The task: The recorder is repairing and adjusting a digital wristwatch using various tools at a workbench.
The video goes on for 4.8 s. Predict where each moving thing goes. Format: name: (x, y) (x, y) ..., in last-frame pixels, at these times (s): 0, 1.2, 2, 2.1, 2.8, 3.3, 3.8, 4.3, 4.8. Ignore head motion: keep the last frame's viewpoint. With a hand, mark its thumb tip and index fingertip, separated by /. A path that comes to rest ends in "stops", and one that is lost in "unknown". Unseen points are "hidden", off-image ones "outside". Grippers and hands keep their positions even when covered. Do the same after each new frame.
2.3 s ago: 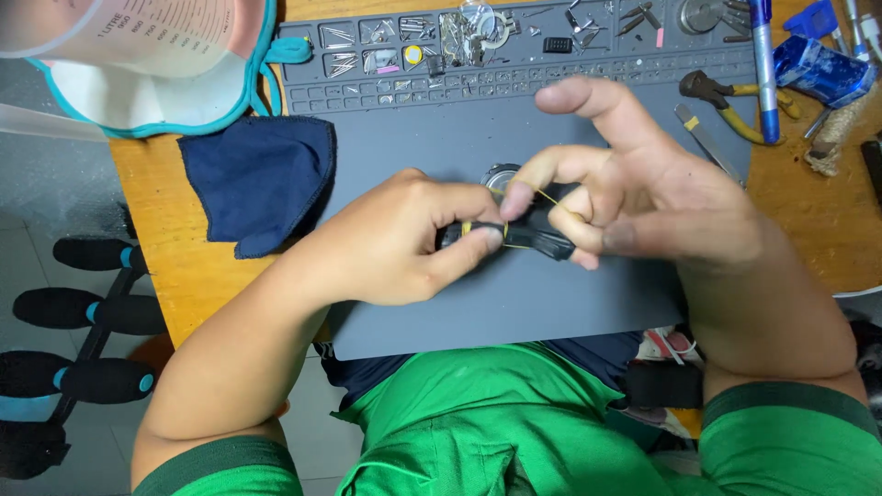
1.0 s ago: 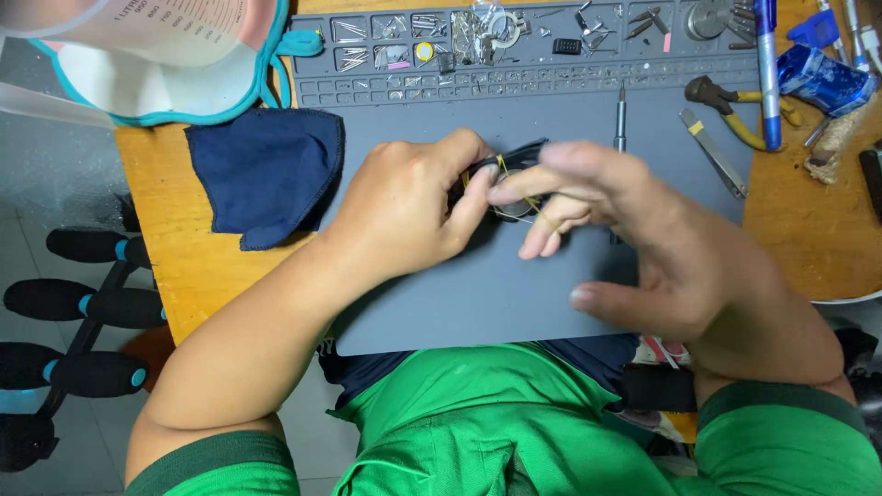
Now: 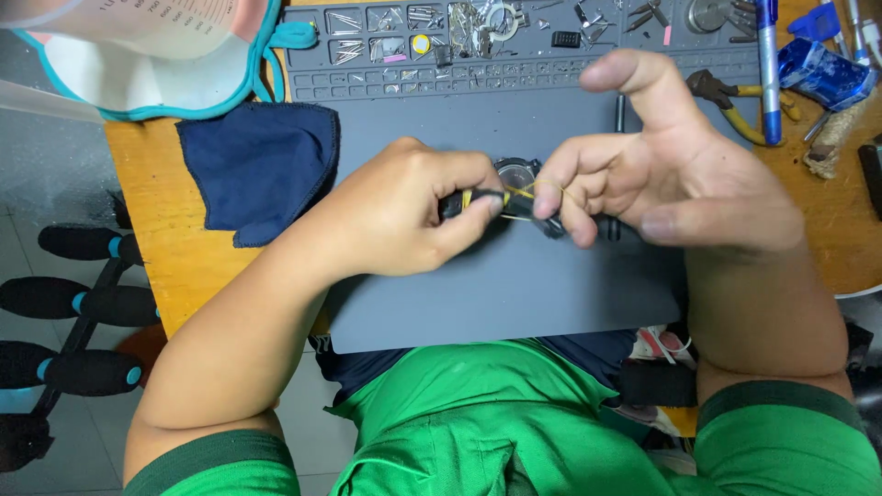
black watch strap bundle: (502, 205) (510, 240) (492, 138) (490, 141) (512, 231) (494, 133) (505, 183) (508, 188) (500, 153)
yellow rubber band: (513, 197) (532, 232) (493, 148) (486, 144) (521, 221) (497, 148) (502, 189) (521, 185) (505, 160)
left hand: (492, 208)/(496, 207) (499, 233)/(506, 240) (482, 141)/(487, 153) (476, 143)/(487, 151) (506, 226)/(493, 237) (482, 146)/(476, 153) (491, 183)/(498, 196) (504, 196)/(498, 198) (490, 169)/(487, 155)
right hand: (629, 223)/(588, 89) (644, 186)/(593, 87) (513, 224)/(525, 198) (520, 196)/(546, 171) (693, 231)/(605, 63) (542, 261)/(518, 242) (558, 204)/(570, 179) (650, 289)/(660, 63) (530, 285)/(526, 265)

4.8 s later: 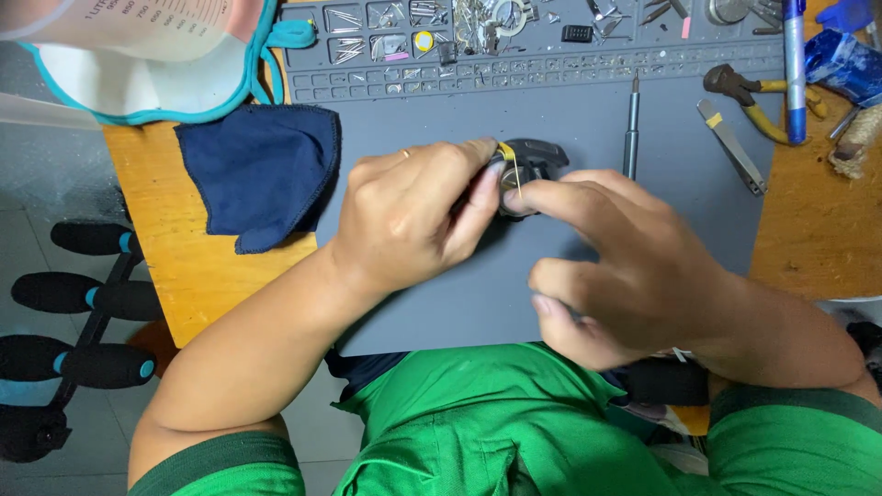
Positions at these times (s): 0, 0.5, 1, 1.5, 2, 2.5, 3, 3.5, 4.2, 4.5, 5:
black watch strap bundle: (506, 152) (483, 125) (482, 142) (506, 221) (500, 154) (500, 155) (495, 135) (516, 246) (498, 186) (496, 160) (517, 164)
yellow rubber band: (511, 160) (485, 138) (486, 157) (524, 224) (508, 162) (500, 170) (492, 152) (526, 241) (520, 188) (501, 165) (519, 174)
left hand: (495, 169)/(491, 154) (474, 137)/(477, 145) (461, 153)/(482, 157) (514, 225)/(506, 231) (492, 164)/(490, 167) (489, 163)/(489, 161) (474, 142)/(489, 144) (512, 241)/(509, 247) (502, 192)/(501, 183) (486, 173)/(481, 165) (504, 183)/(493, 169)
right hand: (536, 294)/(533, 274) (510, 273)/(519, 272) (551, 267)/(545, 250) (676, 278)/(631, 69) (549, 295)/(506, 275) (531, 296)/(518, 286) (547, 271)/(547, 275) (689, 222)/(618, 123) (545, 254)/(549, 282) (507, 291)/(496, 273) (522, 334)/(543, 302)

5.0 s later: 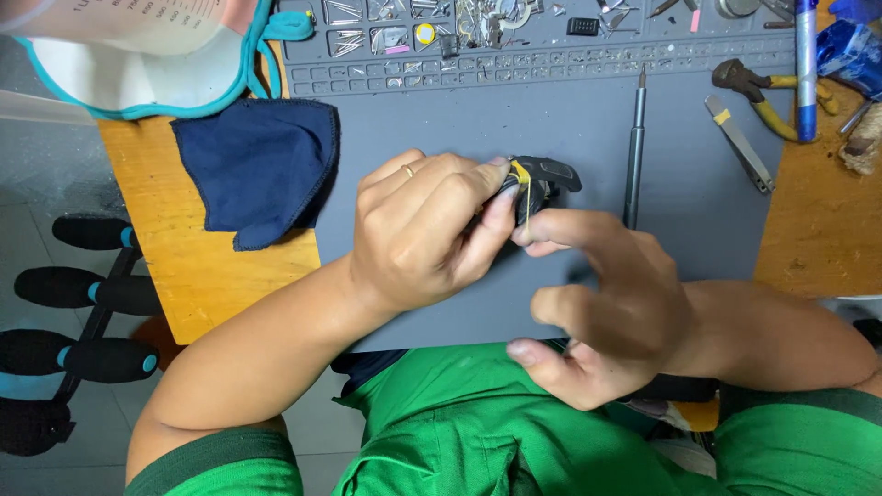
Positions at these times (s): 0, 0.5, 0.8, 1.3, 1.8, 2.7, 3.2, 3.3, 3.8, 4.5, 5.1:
black watch strap bundle: (521, 172) (511, 172) (501, 135) (514, 145) (506, 130) (545, 245) (549, 258) (547, 239) (554, 206) (540, 201) (545, 176)
yellow rubber band: (524, 182) (501, 175) (497, 135) (505, 148) (507, 159) (557, 226) (549, 234) (549, 226) (557, 191) (535, 181) (539, 174)
left hand: (507, 192)/(496, 177) (486, 174)/(496, 154) (484, 149)/(491, 141) (499, 160)/(499, 162) (498, 142)/(493, 151) (516, 219)/(546, 212) (502, 237)/(543, 226) (503, 215)/(542, 212) (531, 207)/(529, 192) (522, 200)/(545, 185) (537, 195)/(553, 162)
right hand: (526, 346)/(548, 313) (511, 313)/(533, 288) (520, 223)/(533, 197) (533, 231)/(557, 215) (518, 293)/(512, 271) (727, 171)/(655, 104) (830, 158)/(637, 18) (824, 199)/outside (724, 218)/outside (622, 216)/(723, 8) (604, 180)/outside

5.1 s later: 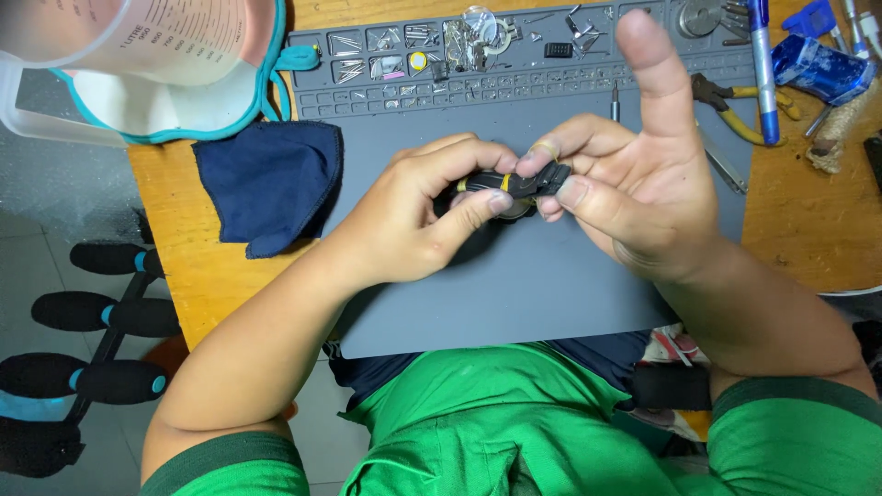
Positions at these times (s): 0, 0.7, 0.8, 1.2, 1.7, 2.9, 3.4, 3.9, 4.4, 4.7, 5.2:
black watch strap bundle: (513, 183) (509, 206) (508, 211) (509, 208) (508, 208) (493, 195) (485, 188) (477, 187) (481, 190) (489, 167) (494, 155)
yellow rubber band: (507, 182) (512, 204) (512, 209) (509, 205) (502, 208) (485, 194) (481, 186) (479, 186) (480, 190) (490, 167) (493, 156)
left hand: (505, 197)/(518, 171) (518, 222)/(526, 195) (520, 226)/(530, 202) (517, 227)/(532, 205) (521, 230)/(526, 199) (514, 210)/(505, 199) (511, 204)/(502, 189) (505, 201)/(494, 185) (509, 203)/(490, 192) (490, 188)/(500, 158) (479, 196)/(497, 147)
right hand: (563, 186)/(639, 28) (541, 203)/(564, 144) (544, 211)/(560, 147) (560, 200)/(558, 113) (550, 202)/(574, 63) (539, 195)/(601, 28) (534, 197)/(616, 78) (510, 218)/(530, 184) (543, 199)/(616, 94) (530, 192)/(523, 148) (510, 209)/(471, 210)

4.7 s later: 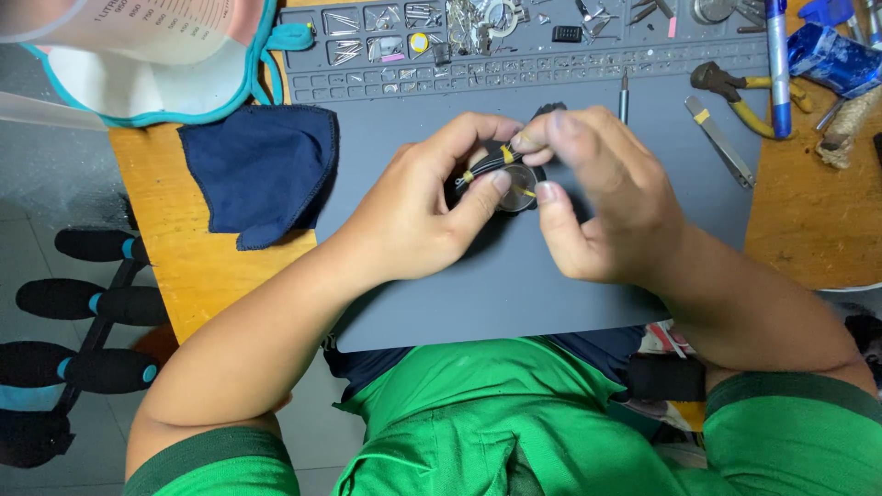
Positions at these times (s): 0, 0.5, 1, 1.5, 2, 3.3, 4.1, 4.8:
black watch strap bundle: (506, 154) (510, 141) (515, 143) (506, 121) (525, 142) (444, 158) (502, 170) (510, 147)
yellow rubber band: (507, 154) (508, 143) (510, 148) (499, 130) hidden (434, 168) (493, 174) (505, 149)
G-Shock watch case: (515, 187) (515, 187) (515, 187) (515, 187) (515, 187) (568, 101) (537, 144) (537, 144)
left hand: (505, 177)/(517, 144) (493, 185)/(513, 133) (500, 159)/(509, 152) (491, 137)/(501, 132) (516, 159)/(514, 169) (458, 177)/(427, 139) (496, 174)/(504, 150) (487, 154)/(481, 149)
right hand: (548, 182)/(548, 136) (524, 200)/(486, 202) (554, 176)/(577, 135) (555, 143)/(577, 100) (541, 136)/(538, 108) (558, 138)/(573, 47) (516, 176)/(525, 135) (527, 143)/(536, 143)

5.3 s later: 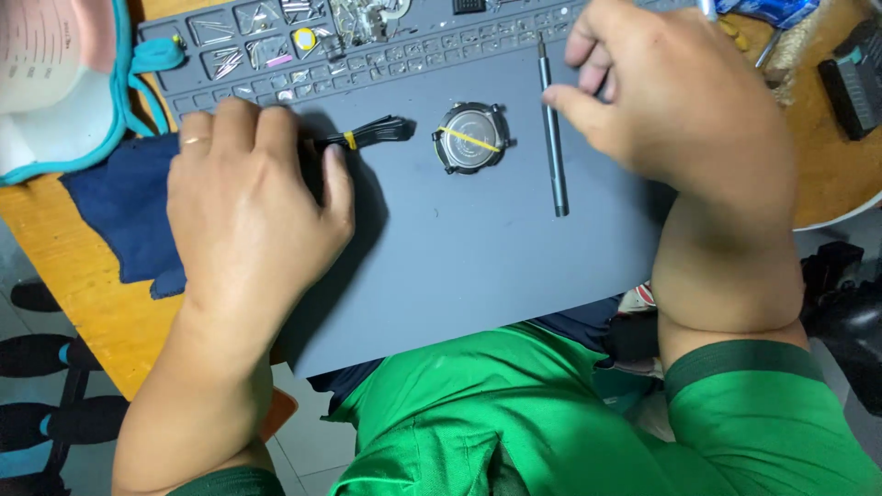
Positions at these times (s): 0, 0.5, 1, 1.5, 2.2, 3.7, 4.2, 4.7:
black watch strap bundle: (345, 141) (318, 139) stops
yellow rubber band: (350, 141) (356, 122) stops
G-Shock watch case: (470, 139) (467, 133) (456, 125) (453, 120) (444, 128) (438, 131) (443, 131) (459, 128)
dark precision screwdriver: (553, 130) (545, 70) (611, 110) (598, 104) (596, 144) (588, 151) (588, 151) (617, 104)
left hand: (330, 156)/(287, 155) (476, 192)/(468, 124) (401, 108)/(465, 78) (418, 132)/(464, 97) (415, 147)/(446, 85) (407, 147)/(449, 93) (412, 150)/(449, 91) (441, 164)/(454, 93)
right hand: (564, 94)/(580, 66) (556, 90)/(551, 42) (605, 48)/(581, 25) (521, 125)/(500, 103) (502, 166)/(497, 145) (497, 167)/(492, 148) (492, 165)/(484, 154) (540, 123)/(501, 135)

